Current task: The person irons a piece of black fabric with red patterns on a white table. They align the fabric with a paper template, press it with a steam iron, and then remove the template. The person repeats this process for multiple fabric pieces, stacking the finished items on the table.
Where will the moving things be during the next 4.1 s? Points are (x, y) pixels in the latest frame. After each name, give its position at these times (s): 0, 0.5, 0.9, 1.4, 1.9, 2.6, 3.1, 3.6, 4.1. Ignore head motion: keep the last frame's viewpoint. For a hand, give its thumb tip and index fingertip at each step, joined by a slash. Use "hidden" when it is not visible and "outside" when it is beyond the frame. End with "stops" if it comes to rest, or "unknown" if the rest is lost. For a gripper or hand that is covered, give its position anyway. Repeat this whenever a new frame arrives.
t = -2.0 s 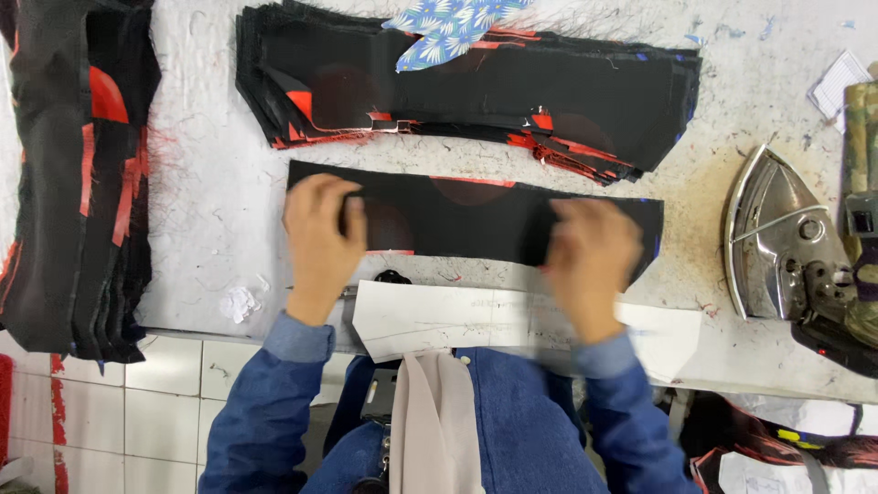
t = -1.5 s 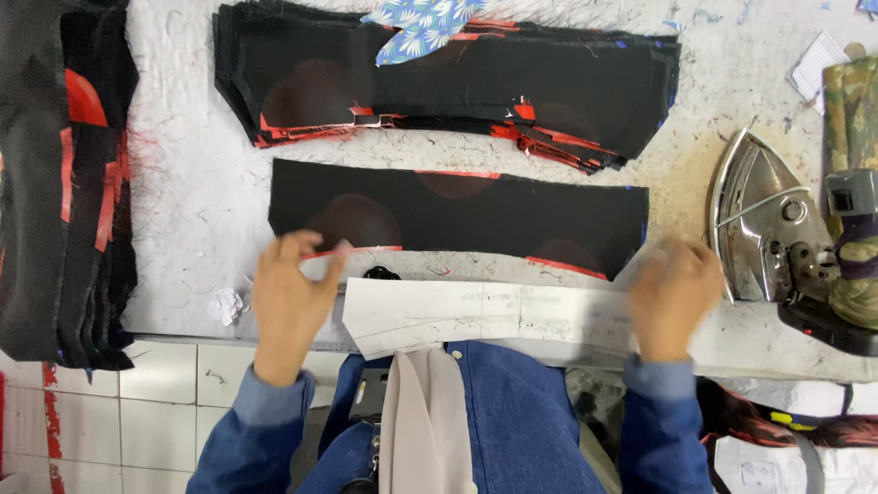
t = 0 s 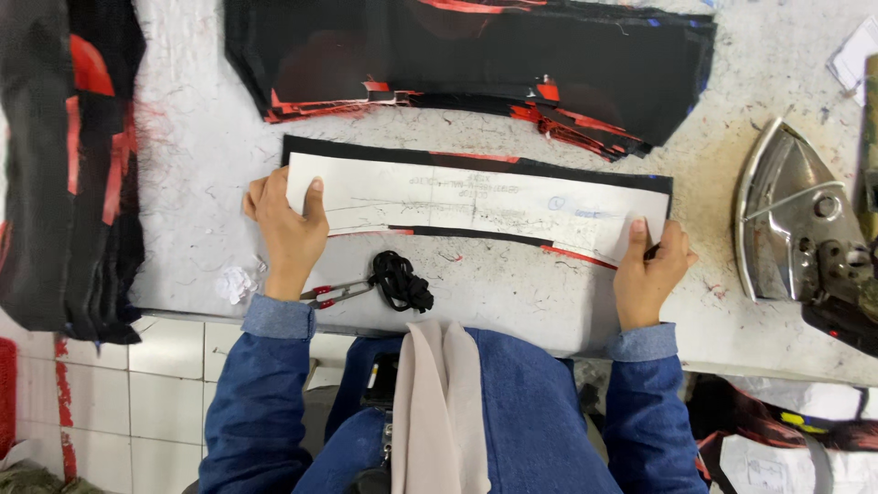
red thread snips: (333, 292) (333, 292) (333, 292) (333, 292) hidden hidden (375, 282) (572, 277) (565, 252)
left hand: (316, 183)/(302, 178) (318, 184)/(302, 178) (320, 182)/(302, 173) (319, 188)/(288, 181) (360, 232)/(357, 196) (323, 235)/(336, 207) (382, 297)/(373, 262) (547, 241)/(561, 237) (552, 232)/(567, 239)
right hand: (645, 219)/(647, 237) (642, 218)/(646, 236) (639, 219)/(645, 236) (632, 236)/(664, 229) (601, 279)/(607, 248) (592, 268)/(603, 247) (391, 298)/(368, 250) (572, 277)/(536, 292) (559, 258)/(535, 277)

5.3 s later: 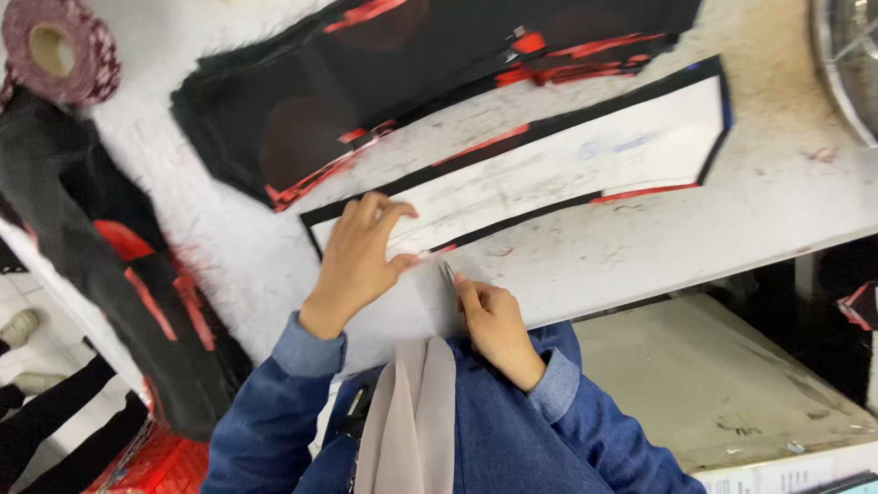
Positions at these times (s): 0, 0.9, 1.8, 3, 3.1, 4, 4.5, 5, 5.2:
white paper template: (521, 180) (512, 182) (510, 183) (489, 195) (489, 197) (491, 200) (494, 197) (491, 199) (488, 203)
red thread snips: (451, 281) (432, 269) (401, 320) (412, 332) stops
metal steam iron: (851, 62) (851, 62) (851, 62) (851, 62) outside (680, 210) (706, 175) (654, 221) (642, 212)
left hand: (414, 264)/(413, 219) (406, 263)/(402, 219) (383, 228)/(391, 215) (572, 211)/(548, 192) (575, 210)/(551, 195) (531, 213)/(520, 197) (528, 223)/(496, 202) (513, 213)/(498, 203) (515, 236)/(481, 214)
right hand: (460, 279)/(460, 313) (439, 268)/(436, 302) (404, 347)/(414, 289) outside outside (626, 270)/(664, 232) (670, 188)/(715, 156) (601, 290)/(640, 252) (580, 265)/(632, 236)

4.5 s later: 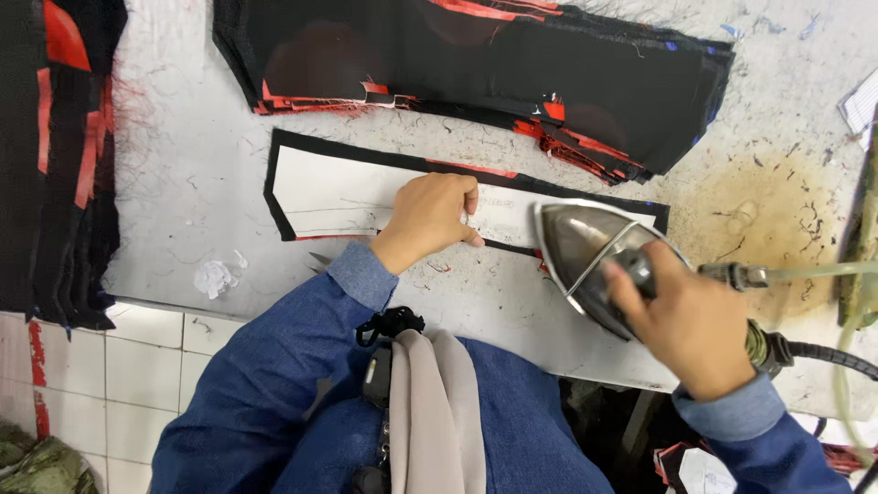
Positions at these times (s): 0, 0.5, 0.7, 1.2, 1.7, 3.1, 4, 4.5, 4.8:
metal steam iron: (631, 281) (581, 295) (576, 281) (620, 268) (538, 276) (486, 237) (407, 234) (651, 287) (815, 272)
left hand: (483, 248)/(467, 216) (475, 233)/(469, 217) (472, 248)/(452, 216) (455, 240)/(436, 208) (420, 215)/(419, 208) (387, 232)/(363, 214) (308, 224)/(293, 215) stops
right hand: (608, 271)/(648, 264) (521, 326)/(566, 308) (514, 296)/(568, 291) (601, 245)/(639, 247) (476, 290)/(519, 271) (448, 237)/(504, 239) (343, 254)/(388, 232) (636, 260)/(676, 263) (871, 217)/outside

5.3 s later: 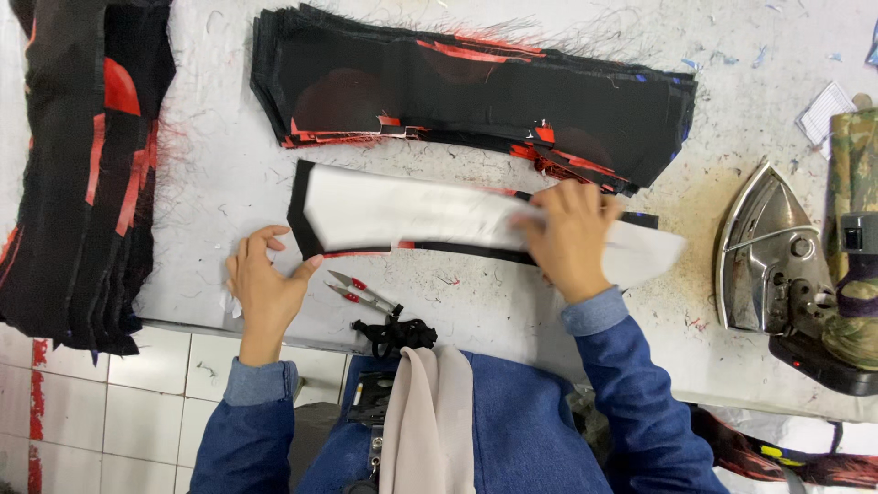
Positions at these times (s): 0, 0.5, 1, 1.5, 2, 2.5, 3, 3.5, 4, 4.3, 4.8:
black fabric piece with red patterns: (469, 239) (469, 239) (498, 188) (470, 79) (480, 92) stops
white paper template: (490, 221) (518, 334) (508, 321) stops
black fabric piece with red patterns: hidden hidden hidden hidden (66, 149) (80, 134) (46, 109) (90, 185) (494, 343) (494, 289) (504, 291)
small white sticker: hidden hidden hidden hidden hidden hidden hidden hidden (462, 397) (495, 332) (507, 338)
left hand: (318, 261)/(285, 235) (311, 231)/(286, 206) (279, 155)/(285, 149) (264, 77)/(237, 81) (64, 213)/(62, 209) (99, 177)/(71, 172) outside (275, 224)/(292, 213) (447, 395)/(415, 376) (476, 323)/(466, 329) (491, 354)/(458, 367)
right hand: (520, 224)/(535, 208) (564, 333)/(556, 309) (682, 207)/(693, 205) (655, 117)/(680, 116) (661, 172)/(663, 165) (660, 181)/(670, 166) (653, 173)/(659, 166) (543, 232)/(572, 185) (587, 273)/(590, 265) (549, 319)/(524, 341) (527, 335)/(535, 344)

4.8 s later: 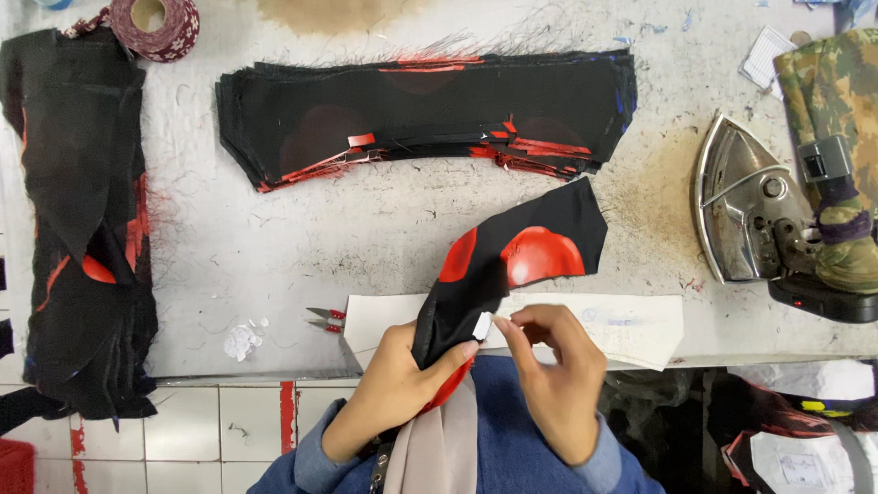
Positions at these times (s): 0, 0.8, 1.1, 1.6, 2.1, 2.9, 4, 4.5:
black fabric piece with red patterns: (473, 281) (483, 287) (483, 288) (485, 289) (494, 291) (484, 290) (435, 258) (435, 258)
small white sticker: (483, 325) (485, 363) (485, 362) hidden hidden (495, 339) (420, 322) hidden
left hand: (474, 345)/(445, 364) (477, 370)/(458, 373) (475, 371)/(466, 371) (480, 373)/(453, 384) (486, 381)/(454, 398) (483, 355)/(471, 376) (413, 353)/(413, 332) (188, 369)/(202, 352)
right hand: (502, 319)/(511, 325) (491, 372)/(486, 369) (493, 374)/(486, 367) (495, 390)/(487, 367) (503, 380)/(502, 386) (502, 333)/(496, 349) (436, 315)/(432, 303) (442, 310)/(434, 302)

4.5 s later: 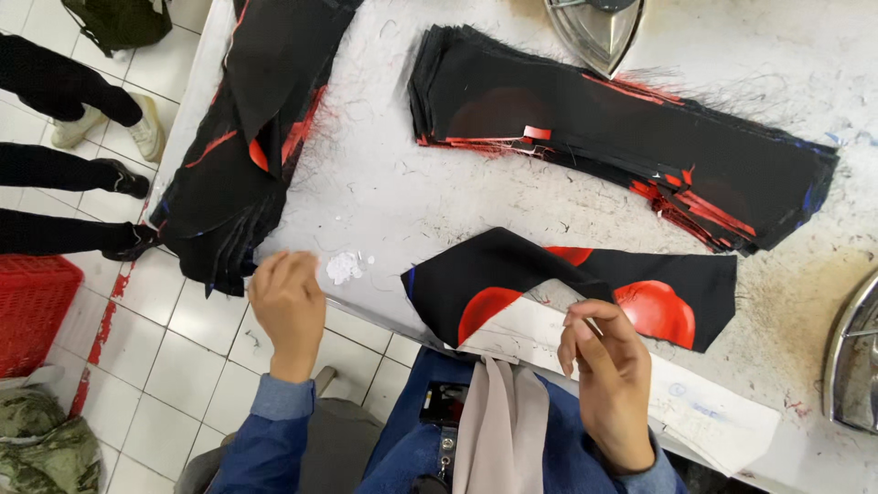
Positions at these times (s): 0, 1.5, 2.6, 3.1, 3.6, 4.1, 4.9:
white paper template: (638, 384) (638, 384) (638, 384) (638, 384) (638, 384) (638, 384) (597, 257)
black fabric piece with red patterns: (565, 272) (624, 297) (575, 257) (577, 253) (566, 255) (581, 251) (581, 251)
left hand: (299, 272)/(316, 262) (472, 269)/(472, 261) (433, 182)/(421, 187) (430, 179)/(416, 185) (422, 179)/(410, 184) (429, 239)/(421, 212) (451, 205)/(437, 202)
right hand: (580, 325)/(573, 313) (829, 393)/(832, 369) (755, 311)/(760, 321) (730, 304)/(764, 281) (748, 352)/(801, 351) (745, 383)/(774, 381) (739, 321)/(745, 348)

